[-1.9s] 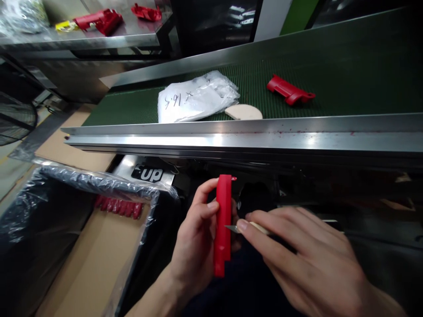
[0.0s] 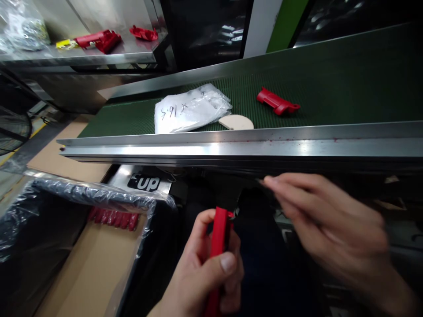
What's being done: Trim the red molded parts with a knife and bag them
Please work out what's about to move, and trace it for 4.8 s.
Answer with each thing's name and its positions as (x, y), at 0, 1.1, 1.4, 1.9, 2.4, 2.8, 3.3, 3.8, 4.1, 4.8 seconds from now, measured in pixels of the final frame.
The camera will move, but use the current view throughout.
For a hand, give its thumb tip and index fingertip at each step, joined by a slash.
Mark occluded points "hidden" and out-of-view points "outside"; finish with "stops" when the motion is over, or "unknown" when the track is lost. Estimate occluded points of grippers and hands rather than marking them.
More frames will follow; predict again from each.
red molded plastic part: (217, 259) (213, 266) (211, 267) (218, 276) (214, 283) (214, 286) (203, 257) (230, 248) (229, 249) (216, 224)
cream-handled trimming knife: (291, 194) (270, 222) (269, 220) (286, 208) (272, 209) (271, 207) (272, 231) (273, 208) (277, 209) (283, 218)
left hand: (237, 256)/(228, 225) (224, 247)/(232, 217) (223, 247)/(232, 218) (216, 260)/(243, 240) (213, 240)/(246, 243) (215, 254)/(251, 256) (201, 215)/(234, 214) (231, 224)/(233, 210) (233, 227)/(234, 211) (207, 195)/(222, 186)
right hand: (285, 203)/(264, 183) (264, 232)/(239, 219) (264, 231)/(238, 220) (274, 219)/(254, 202) (262, 232)/(238, 224) (265, 226)/(241, 218) (272, 244)/(246, 233) (248, 200)/(252, 217) (253, 207)/(248, 204) (270, 235)/(268, 204)

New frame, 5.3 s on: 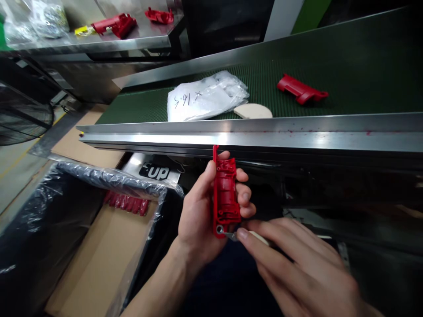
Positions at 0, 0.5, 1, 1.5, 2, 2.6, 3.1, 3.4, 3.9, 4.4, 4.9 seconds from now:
red molded plastic part: (225, 193) (219, 189) (182, 191) (148, 202) (173, 208) (174, 207) (184, 185) (207, 182) (192, 191) (231, 202) (245, 201)
cream-handled trimming knife: (266, 242) (273, 229) (389, 73) (387, 99) stops
small clear plastic bag: hidden hidden hidden hidden hidden (224, 98) (237, 68) (231, 170) (231, 193) (241, 207) (255, 205)
left hand: (212, 164)/(232, 156) (209, 163)/(226, 156) (175, 164)/(185, 154) (140, 170)/(144, 159) (167, 185)/(169, 176) (167, 185)/(174, 176) (186, 158)/(186, 152) (217, 158)/(210, 153) (220, 189)/(197, 174) (236, 204)/(232, 194) (239, 211)/(239, 180)
right hand: (270, 251)/(241, 239) (280, 243)/(253, 230) (370, 67)/(355, 69) (217, 105)/(217, 106) (222, 98)/(222, 93) (225, 93)/(231, 89) (247, 52)/(261, 46) (238, 174)/(242, 167) (238, 189)/(239, 191) (249, 204)/(249, 208) (244, 208)/(241, 202)

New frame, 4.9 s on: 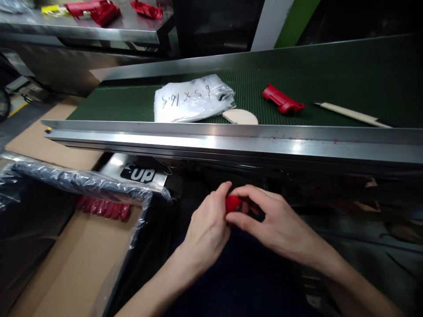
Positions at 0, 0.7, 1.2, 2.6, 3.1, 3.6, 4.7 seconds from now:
red molded plastic part: (232, 205) (243, 208) (237, 195) (119, 217) hidden hidden hidden
red molded plastic part: (282, 100) (282, 100) (282, 100) (282, 100) (276, 102) (207, 144) (190, 157)
small clear plastic bag: (242, 209) (236, 205) (229, 191) (119, 217) hidden hidden hidden
left hand: (226, 215)/(226, 184) (218, 192)/(218, 195) (217, 203)/(221, 200) (128, 212)/(125, 217) unknown
right hand: (231, 212)/(229, 206) (268, 233)/(261, 229) (254, 219)/(253, 215) unknown

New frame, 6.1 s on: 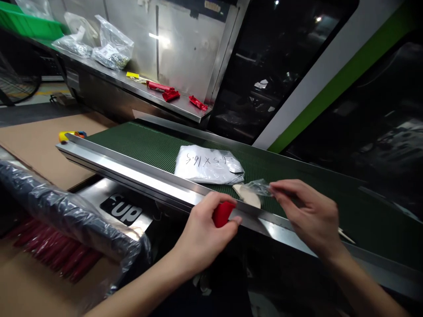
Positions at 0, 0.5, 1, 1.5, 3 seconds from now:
red molded plastic part: (220, 220) (237, 273) (226, 254) (239, 297) (272, 303)
small clear plastic bag: (256, 188) (275, 258) (263, 264) (271, 297) (267, 297)
left hand: (239, 218)/(238, 204) (267, 256)/(251, 256) (249, 257)/(238, 249) (263, 288)/(255, 284) (244, 272)/(248, 269)
right hand: (276, 193)/(270, 189) (289, 238)/(284, 249) (277, 265)/(275, 276) (276, 294)/(279, 305) outside

